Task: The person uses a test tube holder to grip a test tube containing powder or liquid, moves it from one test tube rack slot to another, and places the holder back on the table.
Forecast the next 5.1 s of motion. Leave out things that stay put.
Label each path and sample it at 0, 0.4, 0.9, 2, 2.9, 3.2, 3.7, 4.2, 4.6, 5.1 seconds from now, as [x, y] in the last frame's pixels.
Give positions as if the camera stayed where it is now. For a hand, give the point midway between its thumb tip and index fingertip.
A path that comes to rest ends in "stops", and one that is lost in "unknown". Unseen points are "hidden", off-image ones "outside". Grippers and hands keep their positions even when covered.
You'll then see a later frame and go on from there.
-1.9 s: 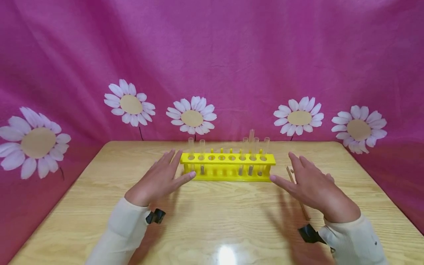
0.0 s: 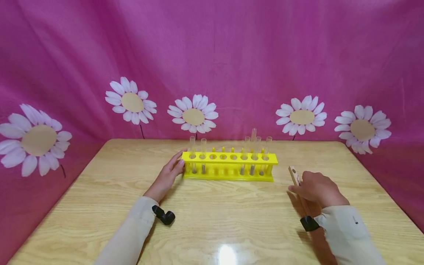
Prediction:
wooden test tube holder: [296, 180] [295, 179] [295, 180] [295, 181] [295, 180] [295, 180] [299, 172] [298, 146] [293, 138] [284, 138]
right hand: [296, 189] [297, 188] [299, 188] [302, 188] [301, 187] [302, 187] [304, 182] [299, 155] [297, 144] [288, 144]

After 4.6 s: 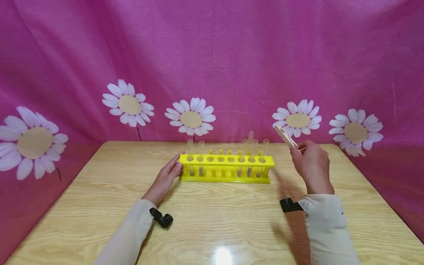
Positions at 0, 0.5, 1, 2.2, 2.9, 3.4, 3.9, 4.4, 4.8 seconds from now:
wooden test tube holder: [289, 141] [280, 140] [270, 140] [257, 147] [255, 149] [252, 156] stops
right hand: [293, 146] [284, 146] [275, 147] [264, 155] [263, 157] [262, 162] stops

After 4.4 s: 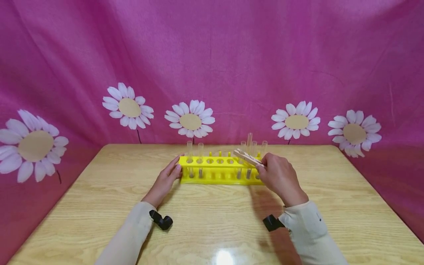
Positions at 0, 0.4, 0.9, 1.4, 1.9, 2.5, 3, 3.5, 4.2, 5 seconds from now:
wooden test tube holder: [250, 159] [251, 157] [253, 153] [255, 149] [254, 145] [245, 149] [241, 152] [241, 155] [240, 158] [240, 160]
glass test tube with gray powder: [241, 160] [241, 157] [242, 152] [244, 147] [242, 142] [234, 146] [232, 149] [231, 154] [231, 158] [231, 159]
right hand: [260, 164] [260, 163] [263, 160] [264, 158] [262, 155] [254, 158] [250, 160] [248, 162] stops

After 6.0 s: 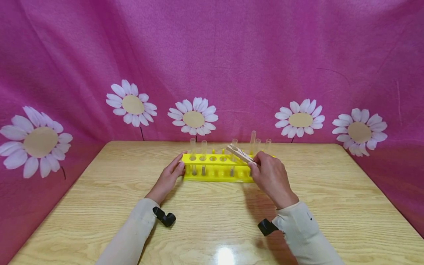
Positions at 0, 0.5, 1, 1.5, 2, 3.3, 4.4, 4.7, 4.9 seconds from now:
wooden test tube holder: [243, 156] [244, 153] [245, 150] [246, 147] [248, 145] [266, 137] [287, 147] [287, 158] [287, 163]
right hand: [252, 162] [253, 161] [253, 158] [253, 156] [256, 154] [272, 143] [288, 153] [289, 165] [290, 170]

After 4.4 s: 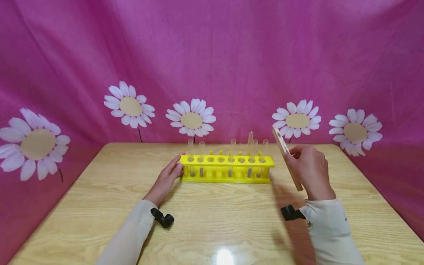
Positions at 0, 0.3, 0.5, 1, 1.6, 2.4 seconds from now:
wooden test tube holder: [284, 148] [284, 159] [284, 163] [284, 176] [287, 182] [286, 185]
right hand: [285, 154] [286, 165] [287, 171] [290, 183] [292, 188] [290, 192]

